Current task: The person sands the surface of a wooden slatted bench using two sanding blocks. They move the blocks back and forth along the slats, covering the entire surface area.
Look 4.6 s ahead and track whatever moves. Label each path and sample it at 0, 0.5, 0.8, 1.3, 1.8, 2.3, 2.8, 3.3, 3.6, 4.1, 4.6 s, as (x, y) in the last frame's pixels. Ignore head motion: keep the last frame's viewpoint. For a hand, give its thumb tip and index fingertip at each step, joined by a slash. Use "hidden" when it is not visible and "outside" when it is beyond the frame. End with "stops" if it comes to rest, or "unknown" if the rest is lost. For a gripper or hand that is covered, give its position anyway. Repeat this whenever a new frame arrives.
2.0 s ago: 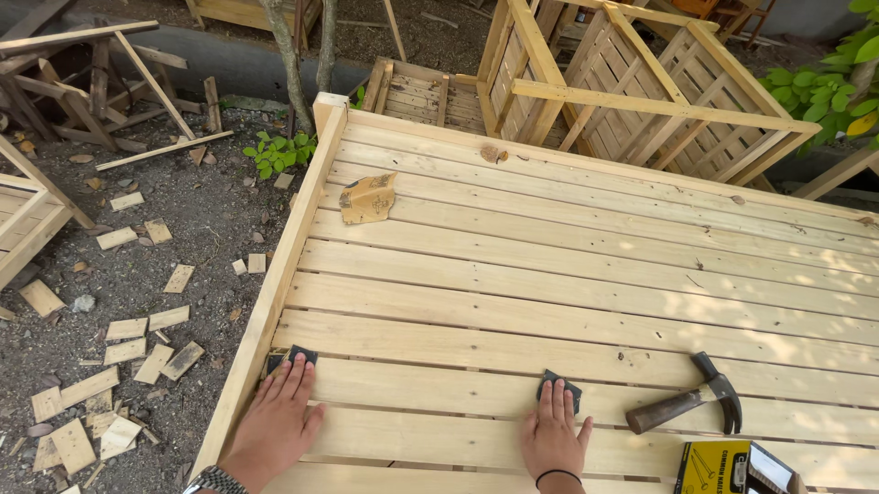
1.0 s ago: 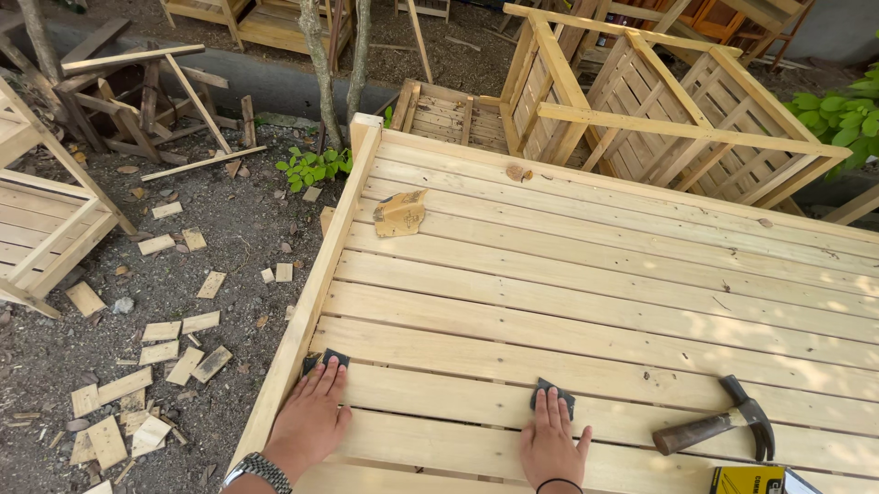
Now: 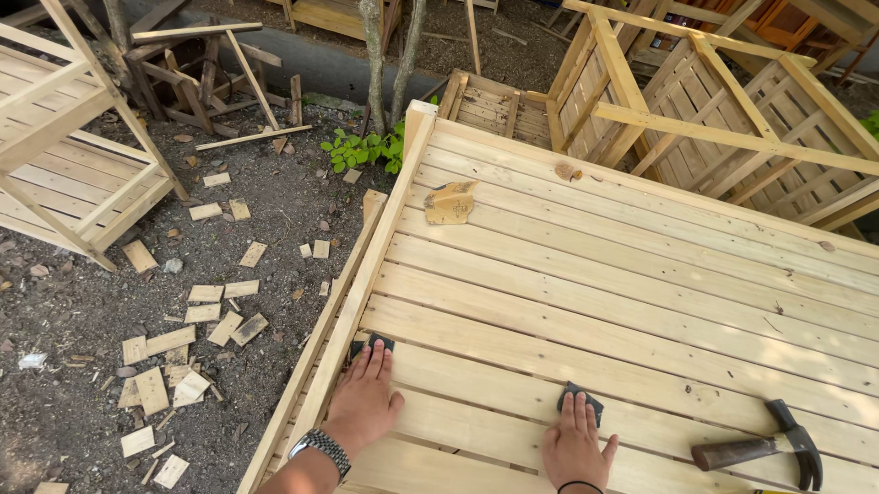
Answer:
small folded dark sandpaper: (372, 349) (372, 354) (392, 358) (410, 357) (456, 375) (467, 393) (475, 430) (497, 446) (480, 427) stops
larger dark sandpaper with tan backing: (581, 405) (579, 411) (521, 390) (537, 393) (534, 404) (542, 417) (565, 437) (625, 446) (620, 462) (610, 459) (613, 470)
left hand: (395, 391)/(384, 350) (398, 403)/(387, 358) (399, 406)/(399, 363) (412, 409)/(417, 364) (449, 422)/(458, 380) (460, 443)/(468, 395) (471, 493)/(479, 439) (485, 489)/(499, 455) (468, 466)/(481, 442) (490, 489)/(493, 429) outside/(493, 428)
right hand: (543, 420)/(561, 389) (541, 425)/(562, 394) (509, 420)/(521, 388) (519, 425)/(529, 392) (524, 435)/(537, 402) (526, 449)/(545, 417) (539, 471)/(562, 437) (608, 451)/(618, 437) (662, 460)/(651, 469) (562, 471)/(601, 450) (558, 479)/(600, 458)

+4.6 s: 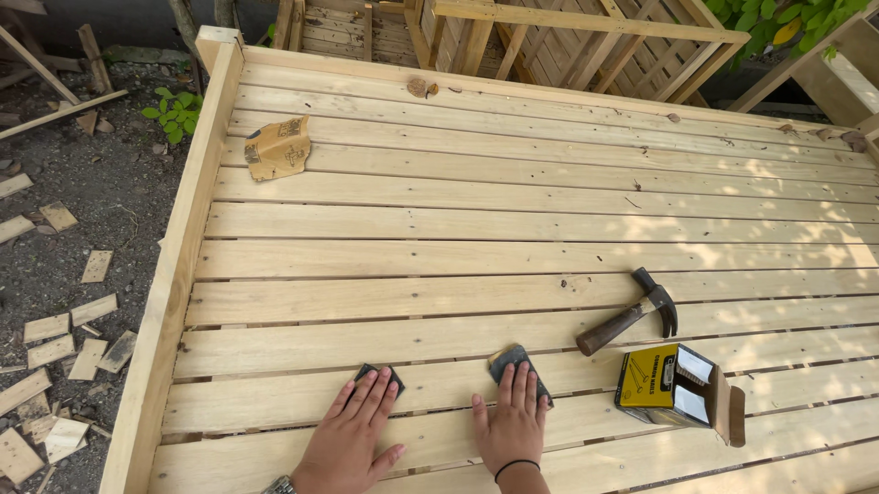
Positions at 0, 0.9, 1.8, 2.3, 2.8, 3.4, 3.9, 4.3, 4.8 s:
small folded dark sandpaper: (379, 381) (385, 393) (242, 386) (274, 396) (278, 406) (225, 406) (255, 405) (261, 395) (292, 383)
larger dark sandpaper with tan backing: (519, 376) (446, 392) (477, 367) (466, 365) (437, 388) (346, 412) (356, 410) (308, 425) (279, 466)
left hand: (403, 444)/(391, 381) (399, 461)/(382, 393) (299, 431)/(258, 379) (305, 450)/(283, 394) (287, 443)/(285, 398) (207, 418)/(228, 359) (232, 415)/(253, 366) (239, 415)/(260, 382) (263, 432)/(292, 392)
right hand: (472, 401)/(507, 369) (443, 423)/(465, 384) (436, 401)/(462, 362) (420, 394)/(447, 356) (398, 422)/(426, 382) (318, 461)/(350, 410) (331, 451)/(365, 405) (271, 469)/(314, 417) outside/(287, 441)

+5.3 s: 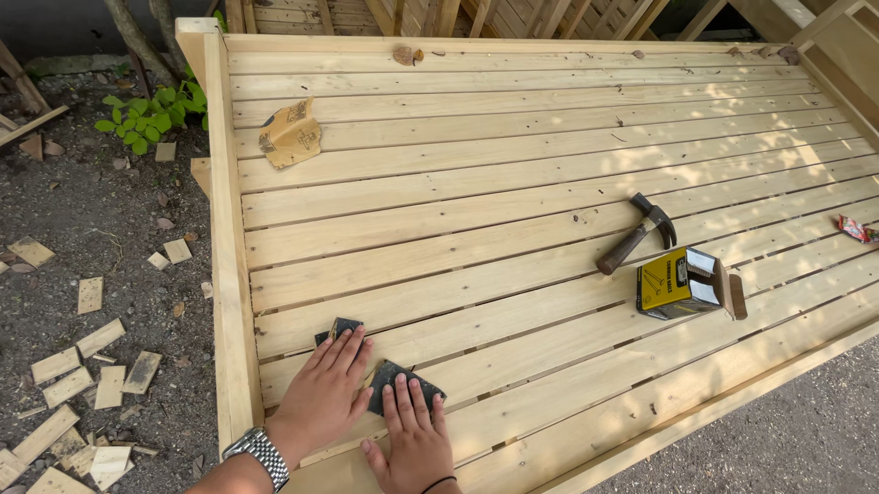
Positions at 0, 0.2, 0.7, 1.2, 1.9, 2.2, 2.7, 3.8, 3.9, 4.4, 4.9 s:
small folded dark sandpaper: (339, 335) (338, 340) (375, 347) (439, 336) (450, 321) (404, 316) (404, 304) (400, 305) (398, 305) (407, 287) (391, 290)
larger dark sandpaper with tan backing: (404, 391) (522, 334) (546, 325) (566, 311) (521, 318) (583, 318) (575, 318) (592, 337) (603, 338) (601, 335) (591, 325)
left hand: (367, 389)/(365, 338) (375, 395)/(365, 341) (401, 403)/(393, 351) (451, 391)/(449, 340) (473, 373)/(456, 321) (435, 367)/(420, 317) (429, 352)/(416, 303) (421, 352)/(414, 305) (424, 353)/(413, 306) (432, 329)/(424, 288) (408, 323)/(404, 288)
right hand: (382, 432)/(405, 380) (480, 363)/(504, 329) (510, 345)/(536, 315) (528, 332)/(551, 302) (496, 346)/(517, 315) (558, 339)/(570, 307) (549, 343)/(563, 312) (558, 358)/(574, 328) (565, 353)/(586, 325) (563, 349)/(584, 320) (556, 342)/(575, 312)

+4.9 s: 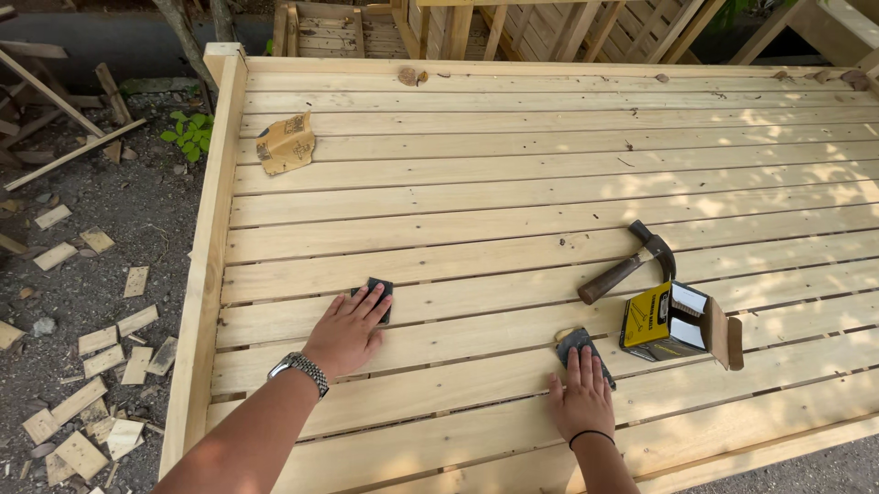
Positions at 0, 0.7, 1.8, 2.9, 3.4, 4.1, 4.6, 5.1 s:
small folded dark sandpaper: (374, 299) (388, 319) (295, 321) (294, 322) (293, 321) (340, 298) (382, 298) (321, 280)
larger dark sandpaper with tan backing: (584, 358) (497, 326) (443, 277) (492, 260) (546, 256) (454, 288) (448, 296) (477, 266)
left hand: (385, 333)/(389, 299) (405, 352)/(395, 314) (322, 355)/(298, 312) (320, 357)/(300, 310) (319, 357)/(298, 310) (366, 331)/(347, 288) (398, 331)/(381, 293) (351, 305)/(326, 273)
right hand: (544, 372)/(569, 343) (466, 356)/(489, 323) (413, 309)/(437, 276) (451, 284)/(482, 258) (500, 265)/(529, 244) (431, 320)/(457, 288) (432, 320)/(455, 289) (444, 289)/(468, 261)

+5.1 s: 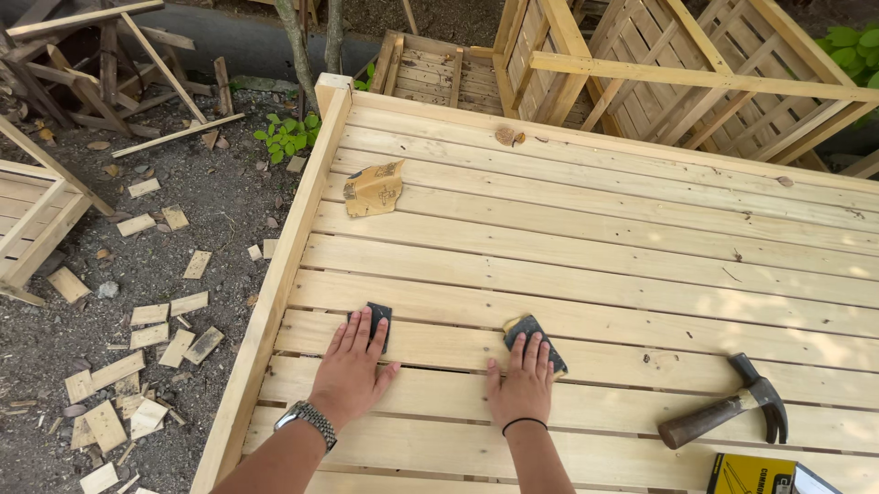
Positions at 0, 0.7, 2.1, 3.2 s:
small folded dark sandpaper: (372, 327) (388, 344) (317, 330) (371, 311)
larger dark sandpaper with tan backing: (534, 346) (442, 338) (470, 374) (462, 387)
left hand: (396, 361)/(378, 319) (394, 382)/(392, 338) (299, 337)/(312, 318) (352, 305)/(366, 301)
right hand: (493, 361)/(525, 336) (428, 372)/(443, 339) (435, 374)/(464, 354) (424, 378)/(456, 368)

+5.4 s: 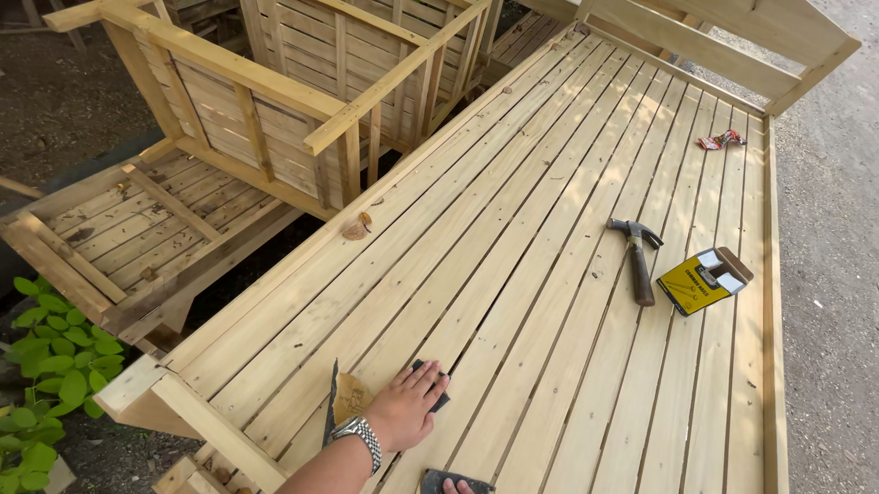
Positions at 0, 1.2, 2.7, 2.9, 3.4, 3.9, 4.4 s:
small folded dark sandpaper: (430, 386) (423, 372) (426, 365) (439, 405) stops
larger dark sandpaper with tan backing: (456, 487) (472, 418) (460, 481) (503, 431) (533, 434) (524, 447) (541, 396)
left hand: (430, 416)/(443, 377) (421, 401)/(434, 366) (431, 386)/(424, 368) (440, 424)/(437, 399) (431, 430)/(438, 401) (433, 433)/(440, 399) (437, 439)/(441, 401)
right hand: (433, 475)/(426, 455) (452, 460)/(454, 428) outside/(458, 456) (482, 478)/(486, 439) (509, 482)/(523, 443) (502, 487)/(506, 447) (519, 446)/(527, 409)

